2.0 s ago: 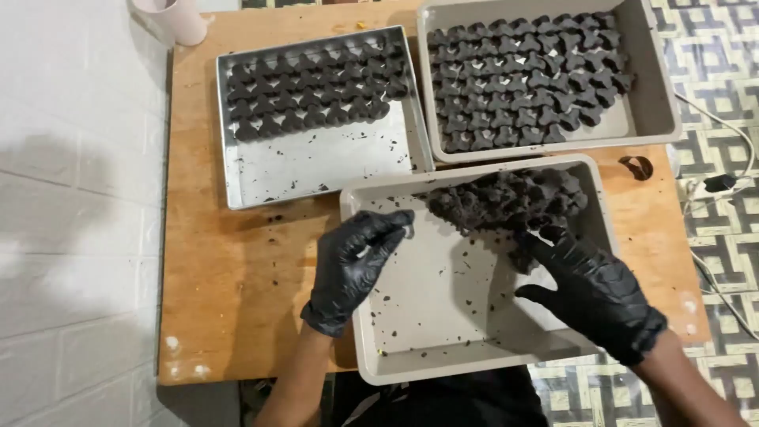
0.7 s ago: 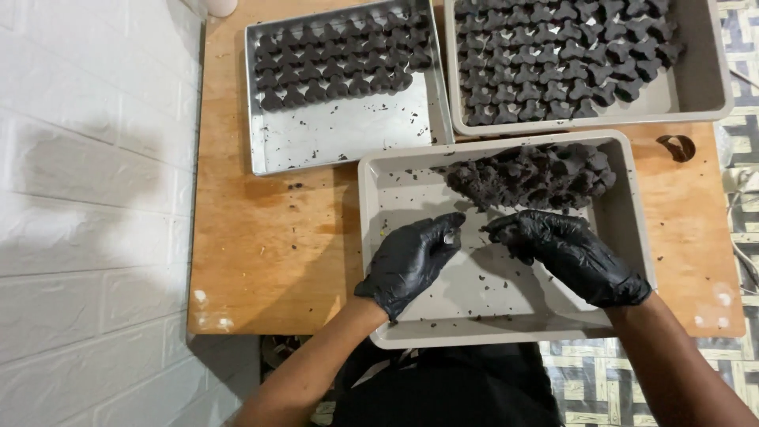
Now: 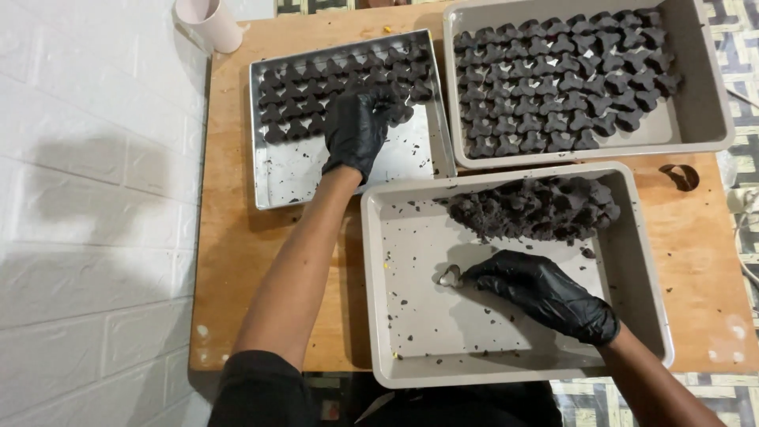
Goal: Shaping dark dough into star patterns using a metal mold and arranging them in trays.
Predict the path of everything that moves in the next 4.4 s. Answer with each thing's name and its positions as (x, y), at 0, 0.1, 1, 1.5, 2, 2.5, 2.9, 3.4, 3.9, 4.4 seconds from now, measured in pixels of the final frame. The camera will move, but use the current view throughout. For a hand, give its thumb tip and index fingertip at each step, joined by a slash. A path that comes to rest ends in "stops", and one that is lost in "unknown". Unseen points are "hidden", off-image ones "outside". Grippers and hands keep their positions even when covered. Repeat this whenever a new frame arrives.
small metal star mold: (449, 278) (449, 278) (449, 278) (449, 278) (449, 278) (452, 274) (454, 272) (452, 274) (459, 273) (465, 273)
small lump of dark dough: hidden hidden hidden hidden (511, 280) (496, 276) (484, 273) (471, 269) hidden hidden
left hand: (400, 105)/(398, 100) (404, 100)/(395, 92) (398, 71)/(399, 73) (521, 193)/(512, 179) (464, 263)/(459, 249) (460, 284)/(455, 256) (464, 282)/(458, 264) (464, 283)/(452, 260) (462, 282)/(454, 259) (447, 287)/(459, 271)
right hand: (489, 284)/(471, 278) (489, 283)/(466, 275) (490, 288)/(468, 275) (527, 290)/(506, 294) (504, 277)/(490, 260) (463, 280)/(463, 262) (462, 268)/(458, 249) (473, 266)/(462, 246) (455, 277)/(445, 266) (500, 275)/(490, 253)

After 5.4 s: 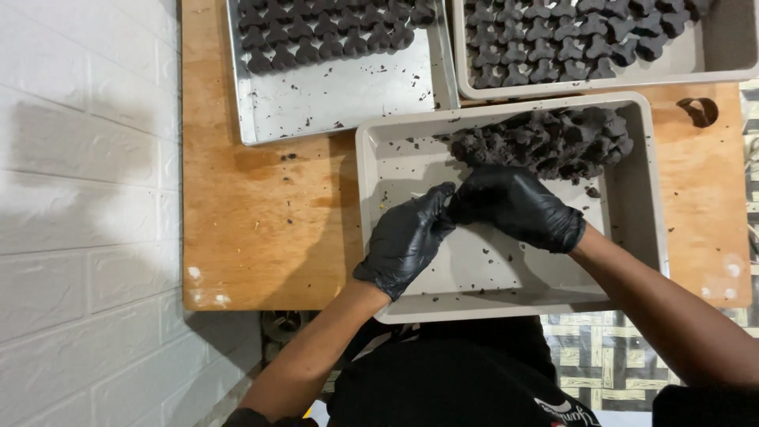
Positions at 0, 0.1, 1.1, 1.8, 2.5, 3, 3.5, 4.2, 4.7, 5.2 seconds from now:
left hand: (454, 221)/(449, 189) (455, 221)/(451, 192) (457, 230)/(450, 203) (454, 231)/(453, 214) (456, 226)/(448, 214) (452, 228)/(448, 217) (478, 257)/(447, 210) (455, 253)/(440, 216) (426, 229)/(431, 197) (455, 247)/(444, 202)
right hand: (456, 213)/(452, 191) (461, 213)/(460, 189) (456, 218)/(447, 198) (489, 230)/(477, 212) (452, 232)/(446, 207) (452, 219)/(443, 202) (493, 209)/(479, 183) (466, 245)/(449, 195) (457, 244)/(438, 204) (473, 253)/(453, 216)

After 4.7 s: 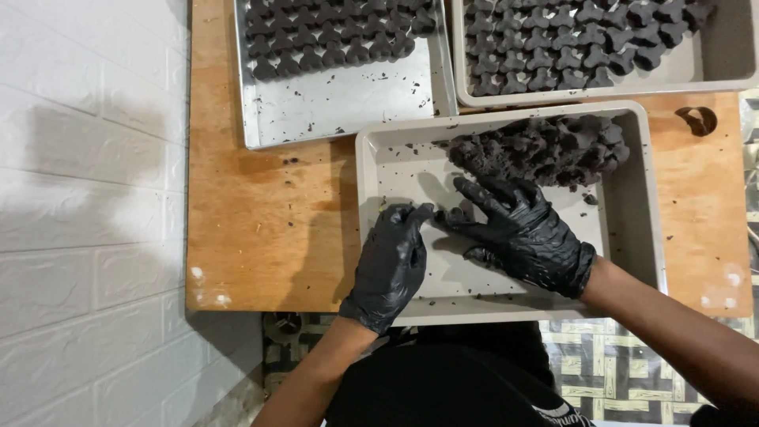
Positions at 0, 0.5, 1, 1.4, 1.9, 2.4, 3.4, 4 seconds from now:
small metal star mold: (436, 218) (449, 223) (441, 221) (444, 219) (439, 217) (448, 223) (443, 222) (456, 218)
left hand: (424, 234)/(430, 202) (452, 252)/(442, 208) (446, 245)/(442, 206) (453, 231)/(452, 207) (454, 229)/(448, 191) (456, 234)/(448, 183) (455, 228)/(448, 175) (456, 230)/(454, 176)
right hand: (454, 248)/(436, 209) (471, 258)/(451, 221) (464, 259)/(444, 220) (458, 256)/(440, 219) (461, 259)/(442, 220) (463, 245)/(444, 199) (463, 267)/(444, 225) (472, 255)/(452, 214)

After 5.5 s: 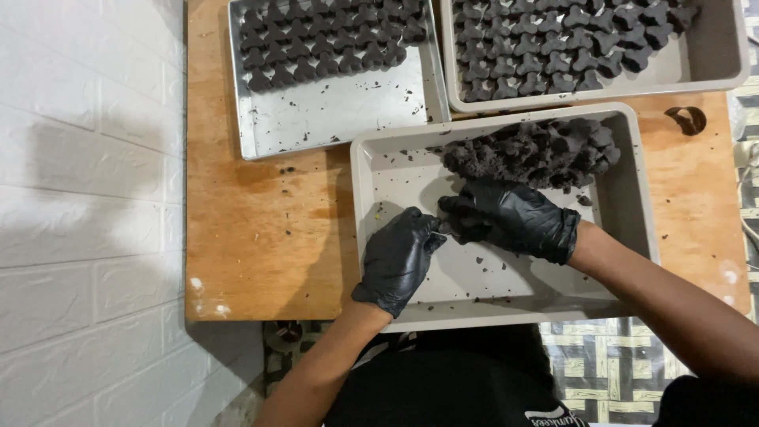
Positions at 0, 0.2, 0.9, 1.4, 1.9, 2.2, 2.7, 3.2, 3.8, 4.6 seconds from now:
small metal star mold: (440, 231) (443, 228) (446, 227) (449, 232) (449, 233) (449, 233) (450, 231) (426, 194) (415, 184) (415, 186)
small lump of dark dough: (466, 225) (464, 226) hidden hidden hidden hidden hidden hidden (526, 200) (526, 200)
left hand: (447, 236)/(438, 220) (449, 234)/(438, 222) (445, 236)/(434, 212) (446, 233)/(430, 214) (452, 231)/(434, 215) (454, 228)/(436, 214) (457, 228)/(438, 222) (426, 190)/(416, 182) (416, 185)/(407, 171) (417, 185)/(407, 173)
right hand: (454, 235)/(442, 198) (451, 237)/(449, 209) (461, 249)/(443, 205) (449, 240)/(446, 202) (446, 242)/(444, 207) (448, 245)/(446, 220) (455, 239)/(445, 209) (452, 241)/(444, 184) (437, 228)/(451, 223) (441, 230)/(445, 206)

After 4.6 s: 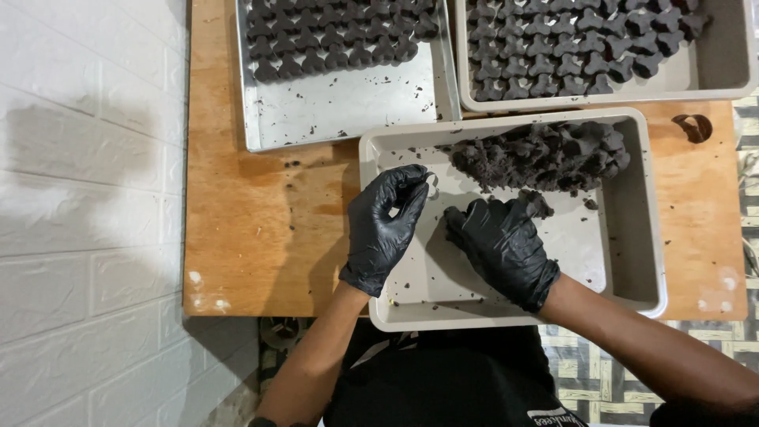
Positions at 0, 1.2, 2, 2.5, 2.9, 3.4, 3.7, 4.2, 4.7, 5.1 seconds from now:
small metal star mold: (429, 185) (353, 159) (349, 158) (346, 156) (375, 164) (404, 173) (419, 178) (441, 185) (439, 180) (445, 189)
dark dough star piece: (452, 231) (421, 52) (429, 47) stops
small lump of dark dough: (536, 205) (536, 205) (536, 205) (536, 205) (536, 205) (533, 199) (521, 202) (478, 220) (439, 236) (452, 239)
left hand: (431, 184)/(422, 172) (341, 164)/(338, 150) (339, 165)/(331, 149) (334, 161)/(332, 147) (364, 168)/(364, 153) (465, 220)/(463, 209) (450, 206)/(443, 199) (444, 194)/(436, 186) (440, 194)/(441, 180) (447, 205)/(449, 190)
right hand: (451, 231)/(456, 206) (418, 55)/(418, 52) (436, 50)/(427, 15) (418, 54)/(441, 38) (516, 140)/(506, 119) (525, 217)/(519, 193) (515, 212)/(514, 186) (473, 215)/(473, 196) (432, 253)/(428, 239) (525, 236)/(512, 205)

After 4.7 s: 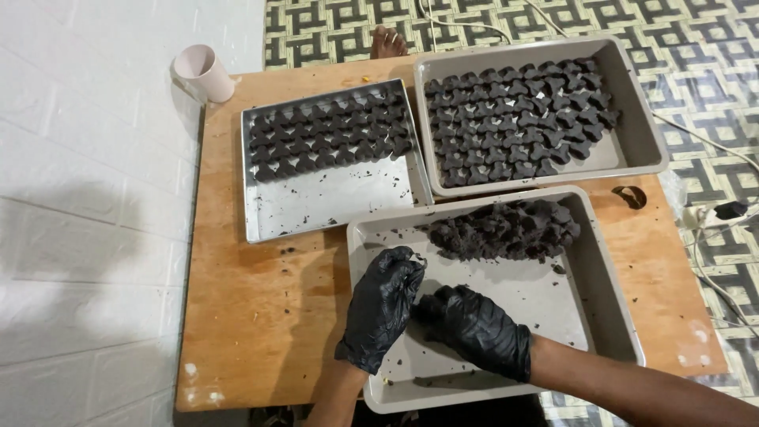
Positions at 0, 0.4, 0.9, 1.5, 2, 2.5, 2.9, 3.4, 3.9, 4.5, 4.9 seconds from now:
small metal star mold: (417, 261) (424, 268) (426, 271) (434, 282) (438, 293) (436, 289) (436, 292) (436, 296) (430, 298) (428, 297) hidden
small lump of dark dough: (425, 311) (437, 313) (454, 316) (475, 319) (499, 310) (459, 295) (462, 292) (466, 287) (459, 287) (448, 287) hidden
left hand: (419, 274)/(419, 261) (427, 283)/(428, 269) (427, 284)/(424, 269) (434, 297)/(428, 294) (442, 300)/(443, 272) (435, 303)/(433, 259) (445, 302)/(436, 264) (452, 312)/(434, 261) (445, 312)/(438, 296) (445, 308)/(432, 288) (450, 310)/(436, 290)
right hand: (419, 329)/(414, 314) (503, 305)/(487, 277) (555, 281)/(561, 254) (475, 328)/(466, 304) (504, 323)/(484, 312) (449, 293)/(446, 272) (442, 292)/(438, 275) (458, 283)/(457, 263) (446, 305)/(435, 288) (437, 286)/(436, 269) (435, 299)/(430, 285)

